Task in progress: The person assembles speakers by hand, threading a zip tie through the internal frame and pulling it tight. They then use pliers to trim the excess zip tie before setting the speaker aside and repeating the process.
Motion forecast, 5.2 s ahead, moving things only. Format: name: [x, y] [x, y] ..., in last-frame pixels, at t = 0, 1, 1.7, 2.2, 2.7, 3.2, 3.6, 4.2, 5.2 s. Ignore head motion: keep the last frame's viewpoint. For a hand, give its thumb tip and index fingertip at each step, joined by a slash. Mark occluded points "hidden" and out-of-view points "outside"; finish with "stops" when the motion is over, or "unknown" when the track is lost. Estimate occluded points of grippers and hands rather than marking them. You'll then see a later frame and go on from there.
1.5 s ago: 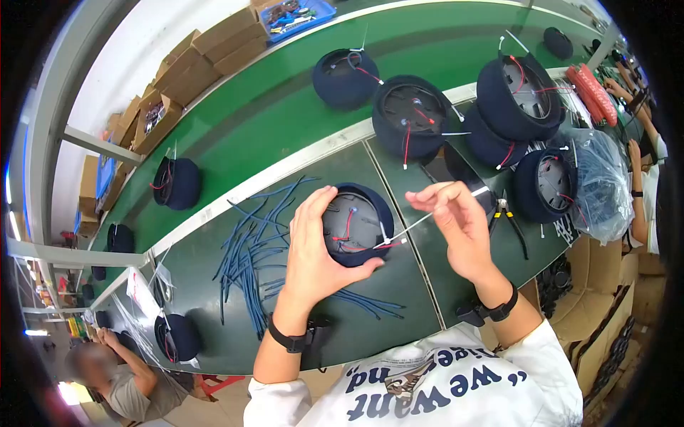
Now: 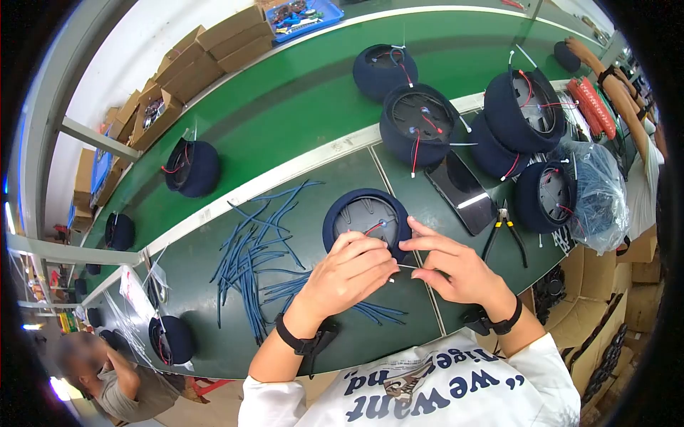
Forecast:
navy fabric-covered speaker: [367, 226] [362, 233] [361, 238] [361, 238] [361, 238] [361, 238] [367, 237] [396, 245] [384, 243]
blue cord: hidden hidden hidden [280, 244] [348, 293] [386, 250] [390, 260] hidden hidden
white zip tie: [407, 267] [405, 276] [405, 276] [389, 274] [421, 244] [451, 215] stops
left hand: [389, 272]/[391, 264] [344, 225]/[336, 191] [308, 265]/[305, 253] [283, 250]/[276, 256] [341, 314]/[339, 309] [359, 271]/[357, 261] [369, 280]/[352, 224] [391, 293]/[387, 247] [381, 273]/[388, 269]
right hand: [416, 275]/[426, 272] [372, 210]/[382, 194] [427, 260]/[427, 236] [401, 291]/[400, 284] [366, 229]/[342, 253] [393, 252]/[380, 236] [395, 248]/[391, 241] [403, 281]/[402, 273] [405, 276]/[403, 274]

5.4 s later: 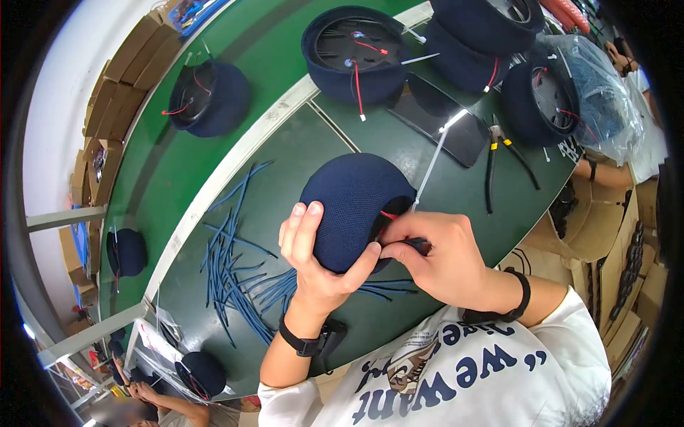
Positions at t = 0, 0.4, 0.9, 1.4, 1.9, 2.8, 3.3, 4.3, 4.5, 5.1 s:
navy fabric-covered speaker: [358, 212] [357, 207] [366, 206] [369, 203] [178, 211] [223, 47] stops
navy fabric-covered speaker: [210, 97] [210, 97] [210, 97] [210, 97] [210, 97] [284, 173] [366, 244] [352, 223] stops
white zip tie: hidden hidden hidden hidden hidden [352, 146] [352, 146] [418, 263] [416, 266] [409, 271]
left hand: [367, 245]/[379, 241] [362, 239]/[371, 237] [365, 241]/[374, 239] [373, 241]/[364, 237] [241, 235]/[161, 224] [245, 225]/[240, 206] [340, 228]/[318, 222] [398, 277]/[395, 274] [396, 283]/[394, 279] [386, 283]/[390, 276]
right hand: [394, 244]/[392, 242] [404, 244]/[393, 239] [409, 241]/[405, 234] [395, 242]/[398, 234] [455, 178]/[444, 182] [406, 149]/[389, 153] [373, 199]/[385, 186] [427, 263]/[420, 257] [430, 260]/[424, 255] [437, 243]/[432, 228]

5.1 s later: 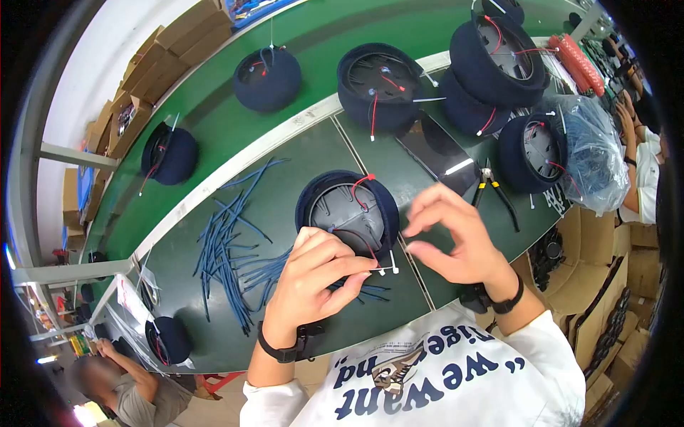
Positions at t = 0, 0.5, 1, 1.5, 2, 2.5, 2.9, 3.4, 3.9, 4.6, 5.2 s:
white zip tie: [385, 268] [386, 275] [387, 270] [382, 258] [386, 278] [386, 278] [377, 272] [375, 277] [375, 277] [367, 246] [367, 235]
left hand: [363, 273]/[368, 266] [363, 279]/[373, 273] [362, 275]/[371, 269] [375, 278]/[382, 266] [363, 280]/[304, 204] [363, 274]/[316, 179] [369, 271]/[374, 253] [328, 232]/[316, 201] [326, 213]/[308, 174] [348, 250]/[326, 181] [245, 207]/[236, 196]
right hand: [412, 248]/[409, 233] [401, 273]/[395, 264] [399, 275]/[395, 265] [389, 274]/[387, 266] [422, 254]/[419, 204] [385, 264]/[371, 167] [387, 294]/[394, 276] [426, 220]/[426, 220] [371, 190]/[381, 168] [384, 256]/[386, 244] [381, 241]/[384, 228]

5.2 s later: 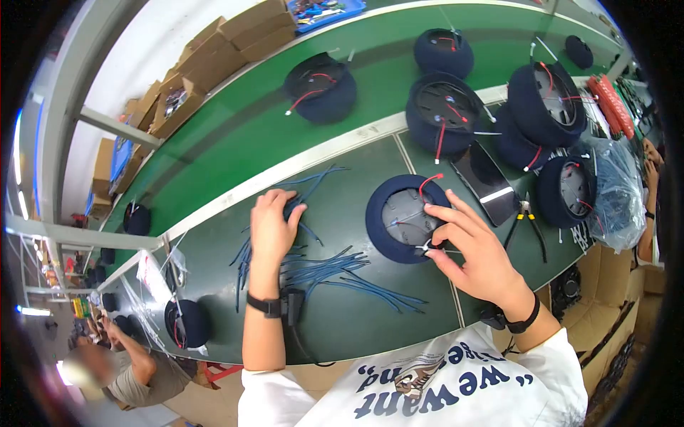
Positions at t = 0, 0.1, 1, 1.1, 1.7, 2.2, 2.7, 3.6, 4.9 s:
navy fabric-covered speaker: [408, 219] [408, 216] [418, 212] [418, 212] [417, 212] [439, 238] [419, 217] [413, 218] [307, 117]
blue cord: hidden hidden [414, 263] [410, 254] [441, 253] [465, 265] hidden hidden hidden
white zip tie: [425, 248] [425, 246] hidden hidden [488, 217] stops
left hand: [299, 207]/[292, 195] [296, 203]/[294, 195] [389, 262]/[397, 250] [398, 262]/[401, 246] [402, 263]/[389, 211] [418, 291]/[421, 223] [423, 264]/[405, 247] [414, 260]/[407, 252] [319, 133]/[269, 117]
right hand: [434, 255]/[440, 243] [435, 253]/[441, 240] [445, 245]/[422, 238] [427, 255]/[417, 243] [442, 238]/[438, 225] [453, 266]/[451, 252] [431, 274]/[433, 259] [430, 259]/[429, 254] [446, 231]/[445, 218]

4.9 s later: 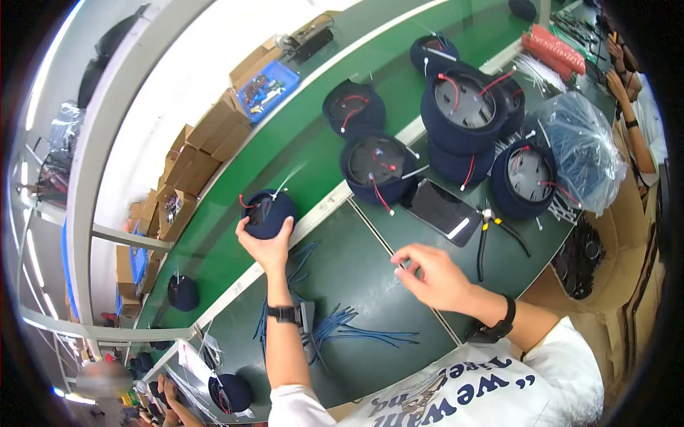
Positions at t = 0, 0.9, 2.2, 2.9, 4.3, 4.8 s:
navy fabric-covered speaker: [269, 213] [286, 185] stops
navy fabric-covered speaker: [354, 110] [290, 132] [350, 267] [350, 265] [369, 265] [368, 265]
left hand: [287, 219]/[245, 218] [272, 144]/[263, 137] [391, 302]/[387, 297] [394, 300]/[388, 291] [375, 302]/[344, 235] [372, 305]/[325, 248]
right hand: [400, 274]/[397, 263] [400, 278]/[399, 275] [412, 285]/[405, 280] [403, 290]/[399, 286] [397, 299]/[377, 220] [402, 300]/[385, 253]

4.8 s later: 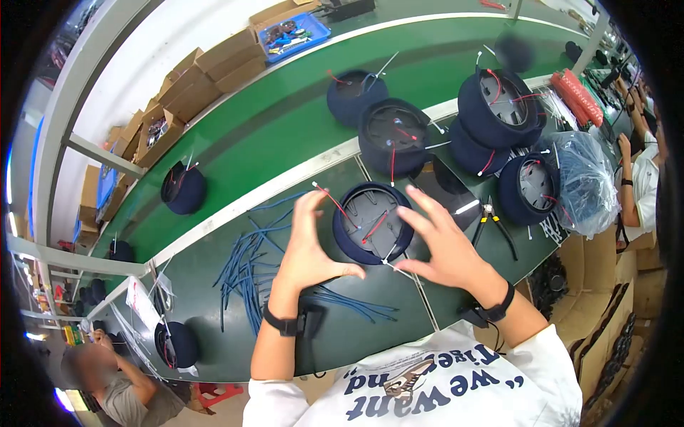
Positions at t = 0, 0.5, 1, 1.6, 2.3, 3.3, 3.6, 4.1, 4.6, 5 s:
blue cord: hidden hidden hidden hidden hidden hidden hidden [426, 223] [402, 266] [414, 264]
white zip tie: [404, 273] [415, 265] [389, 270] stops
left hand: [364, 269]/[332, 194] [386, 263]/[385, 251] [331, 202]/[350, 186] [354, 220]/[355, 191] [367, 238]/[339, 198] [289, 243]/[282, 244] [274, 252]/[268, 256] [372, 284]/[375, 280] [386, 262]/[385, 255] [377, 253]/[383, 250]
right hand: [397, 270]/[396, 213] [422, 274]/[437, 276] [376, 201]/[382, 198] [379, 206]/[374, 190] [383, 232]/[374, 197] [425, 255]/[430, 249] [404, 289]/[404, 295] [435, 226]/[409, 231] [414, 234]/[395, 216] [417, 236]/[418, 219]

